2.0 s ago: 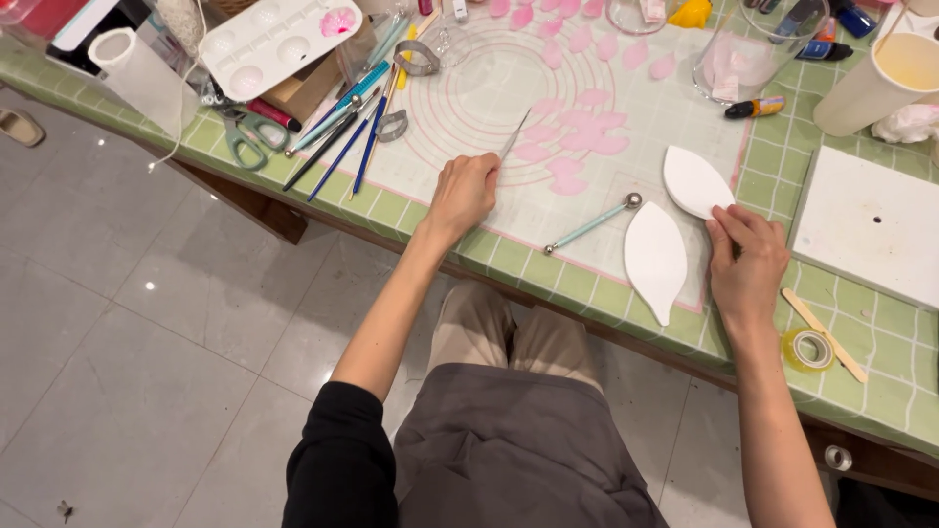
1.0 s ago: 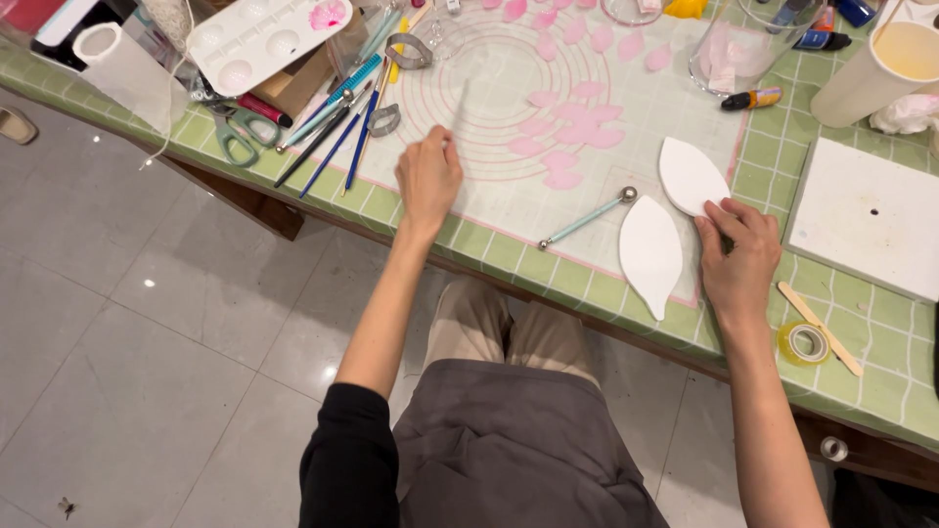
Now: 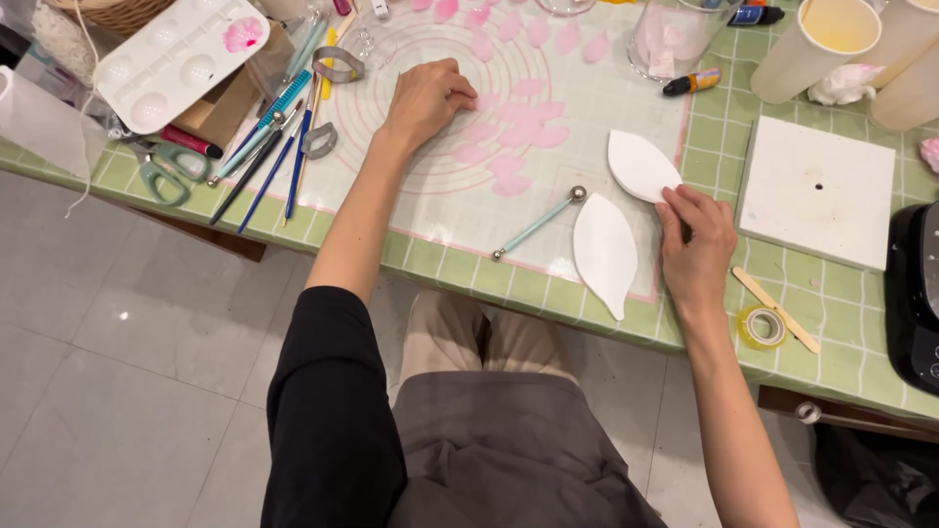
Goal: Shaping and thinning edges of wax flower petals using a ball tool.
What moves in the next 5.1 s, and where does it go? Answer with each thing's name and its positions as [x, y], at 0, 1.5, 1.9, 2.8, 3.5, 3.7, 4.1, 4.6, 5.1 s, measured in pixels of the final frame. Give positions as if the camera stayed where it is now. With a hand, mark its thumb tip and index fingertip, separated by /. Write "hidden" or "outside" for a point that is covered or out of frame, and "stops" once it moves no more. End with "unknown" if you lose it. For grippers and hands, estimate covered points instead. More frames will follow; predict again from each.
white leaf-shaped veiner mold half: [643, 167] [692, 183] [629, 228] [613, 242] [617, 240] [614, 241] [610, 241] [610, 240] [612, 233]
pink wax petal: [483, 101] [614, 273] [613, 277] hidden hidden hidden hidden hidden hidden
left hand: [473, 107]/[470, 97] [608, 286]/[611, 277] [600, 198]/[594, 182] [590, 218]/[586, 192] [603, 264]/[616, 259] [603, 298]/[621, 290] [600, 295]/[604, 289] [608, 298]/[618, 279] [601, 277]/[616, 274]
right hand: [660, 209]/[666, 194] [720, 211]/[718, 191] [648, 269]/[654, 247] [635, 311]/[628, 290] [638, 316]/[633, 287] [638, 313]/[638, 289] [646, 307]/[636, 285] [640, 296]/[636, 277] [642, 289]/[639, 265]

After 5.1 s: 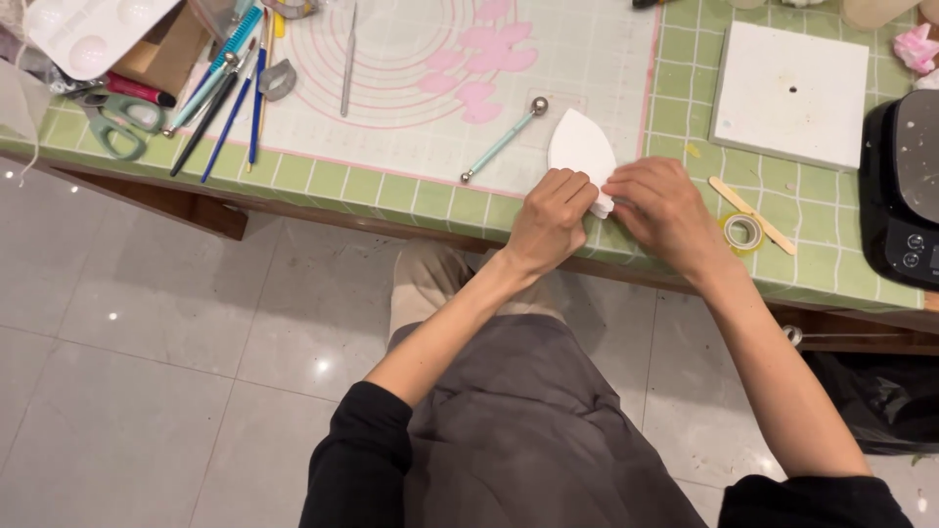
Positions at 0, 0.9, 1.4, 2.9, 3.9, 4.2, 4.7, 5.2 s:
left hand: [575, 206]/[589, 199] [584, 218]/[585, 183] [565, 191]/[575, 185] [572, 200]/[578, 176] [565, 179]/[584, 169] [561, 185]/[573, 177] [578, 190]/[583, 180] [574, 192]/[583, 184]
right hand: [617, 212]/[611, 186] [615, 203]/[611, 183] [606, 209]/[606, 170] [620, 198]/[607, 170] [611, 198]/[598, 167] [614, 196]/[606, 173] [611, 200]/[602, 181] [604, 188]/[606, 177]

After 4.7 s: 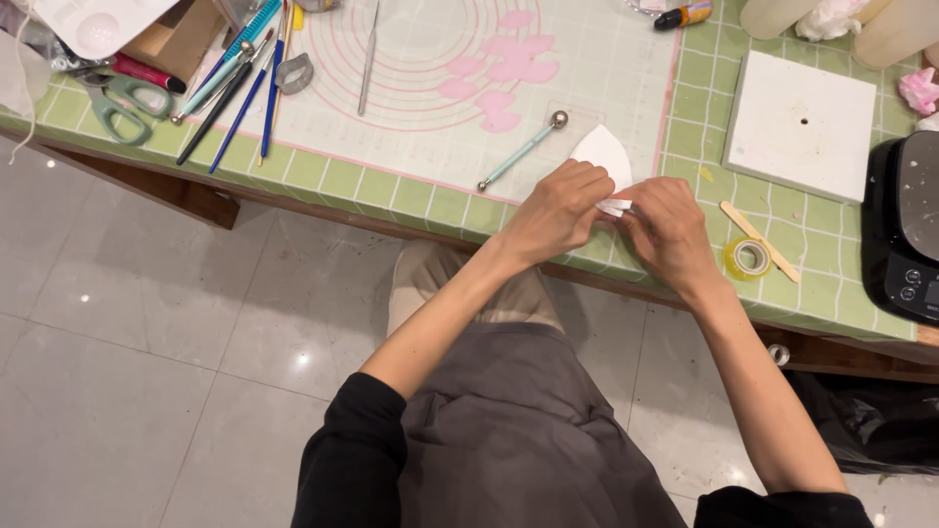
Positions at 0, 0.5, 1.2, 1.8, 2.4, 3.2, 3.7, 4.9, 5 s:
white leaf-shaped veiner mold half: [605, 164] [602, 165] [617, 180] [618, 160] [656, 122] stops
white leaf-shaped veiner mold half: hidden hidden hidden [624, 241] [620, 203] [613, 173] stops
teal-handled metal ball tool: [521, 153] [521, 153] [521, 153] [521, 153] [521, 153] [521, 153] [521, 153] [600, 221] [602, 218]
pink wax petal: hidden hidden hidden hidden [604, 208] [597, 185] [632, 229] stops
left hand: [596, 207]/[603, 198] [592, 209]/[602, 201] [604, 235]/[606, 207] [624, 236]/[632, 213] [653, 141]/[670, 122] [594, 182]/[596, 179] [627, 245]/[633, 221] [595, 231]/[579, 229] [595, 225]/[577, 230]
right hand: [626, 219]/[621, 199] [621, 207]/[624, 196] [623, 234]/[601, 234] [615, 236]/[598, 230] [606, 237]/[600, 235] [619, 240]/[609, 240] [708, 175]/[611, 143] [726, 171]/[630, 135] [725, 171]/[633, 133]

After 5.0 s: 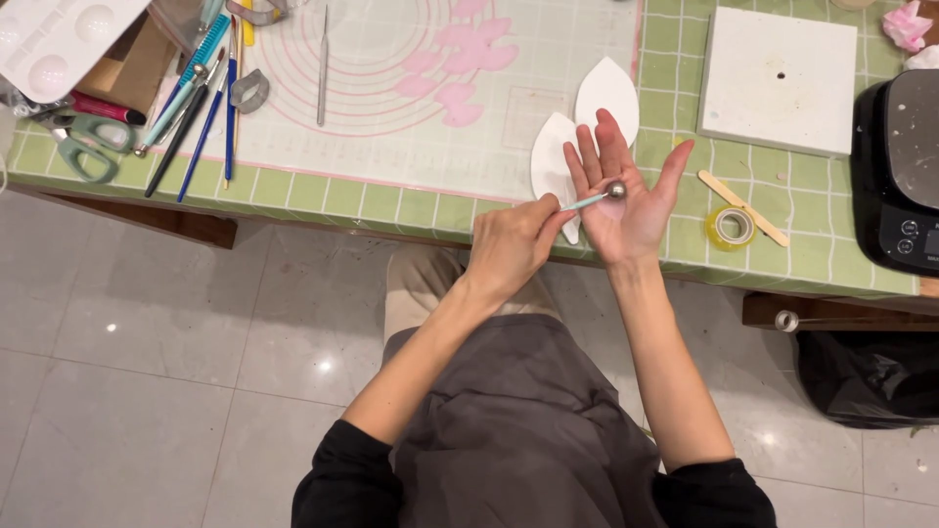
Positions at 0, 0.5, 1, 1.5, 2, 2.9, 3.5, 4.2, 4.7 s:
teal-handled metal ball tool: [575, 205] [568, 218] [572, 204] [565, 207] [571, 196] [572, 203] [599, 242] [580, 228] [573, 221]
left hand: [569, 214]/[551, 220] [564, 223]/[552, 224] [562, 210]/[541, 218] [567, 220]/[548, 215] [560, 201]/[548, 207] [571, 209]/[557, 202] [570, 267]/[586, 249] [573, 240]/[564, 240] [562, 228]/[563, 222]
right hand: [698, 141]/[601, 112] [700, 143]/[598, 114] [697, 149]/[620, 114] [694, 147]/[624, 101] [694, 149]/[619, 104] [707, 157]/[632, 108] [722, 159]/[625, 110] [728, 166]/[624, 107] [728, 165]/[632, 104]

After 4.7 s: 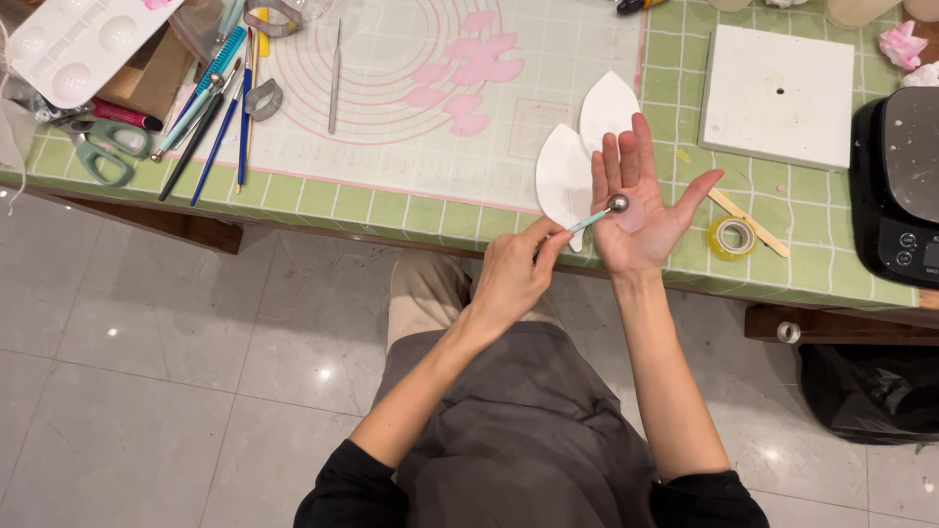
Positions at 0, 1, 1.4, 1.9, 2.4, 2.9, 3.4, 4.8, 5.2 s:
teal-handled metal ball tool: [577, 227] [509, 165] [502, 154] stops
pink wax petal: [629, 213] [628, 213] [606, 213] [588, 193] [590, 190] [588, 191] [582, 223] [575, 226] [582, 202]
left hand: [565, 235]/[567, 229] [512, 167]/[504, 165] [607, 204]/[595, 186] [582, 177]/[579, 174] [587, 178]/[583, 180] [580, 175]/[574, 176] [573, 215]/[585, 198] [564, 209]/[569, 204] [572, 195]/[574, 178]
right hand: [729, 175]/[635, 115] [730, 171]/[643, 103] [705, 163]/[613, 97] [592, 200]/[583, 186] [595, 197]/[581, 186] [633, 187]/[607, 183] [592, 222]/[568, 221] [580, 224]/[561, 222] [594, 201]/[598, 167]

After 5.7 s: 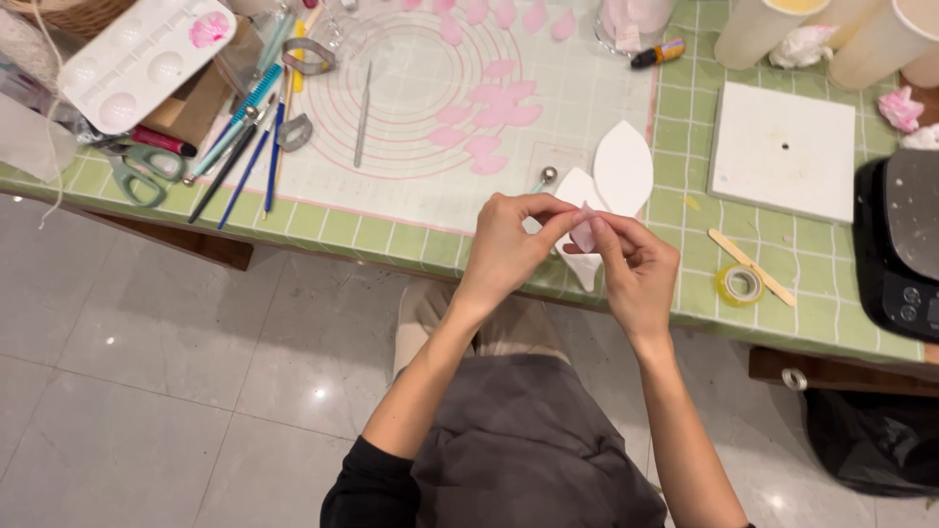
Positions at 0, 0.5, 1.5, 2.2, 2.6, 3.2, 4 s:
thin metal needle tool: [362, 116] [362, 116] [365, 95] [407, 95] [447, 100] [461, 98] [397, 85]
pink wax petal: [582, 232] [458, 80] [423, 31] stops
left hand: [578, 214]/[579, 210] [455, 65]/[455, 77] [362, 134]/[353, 126] [388, 122]/[384, 122] [437, 123]/[436, 125] [451, 125]/[451, 130] [387, 116]/[382, 116]
right hand: [596, 226]/[586, 215] [628, 177]/[622, 161] [643, 185]/[636, 178] stops

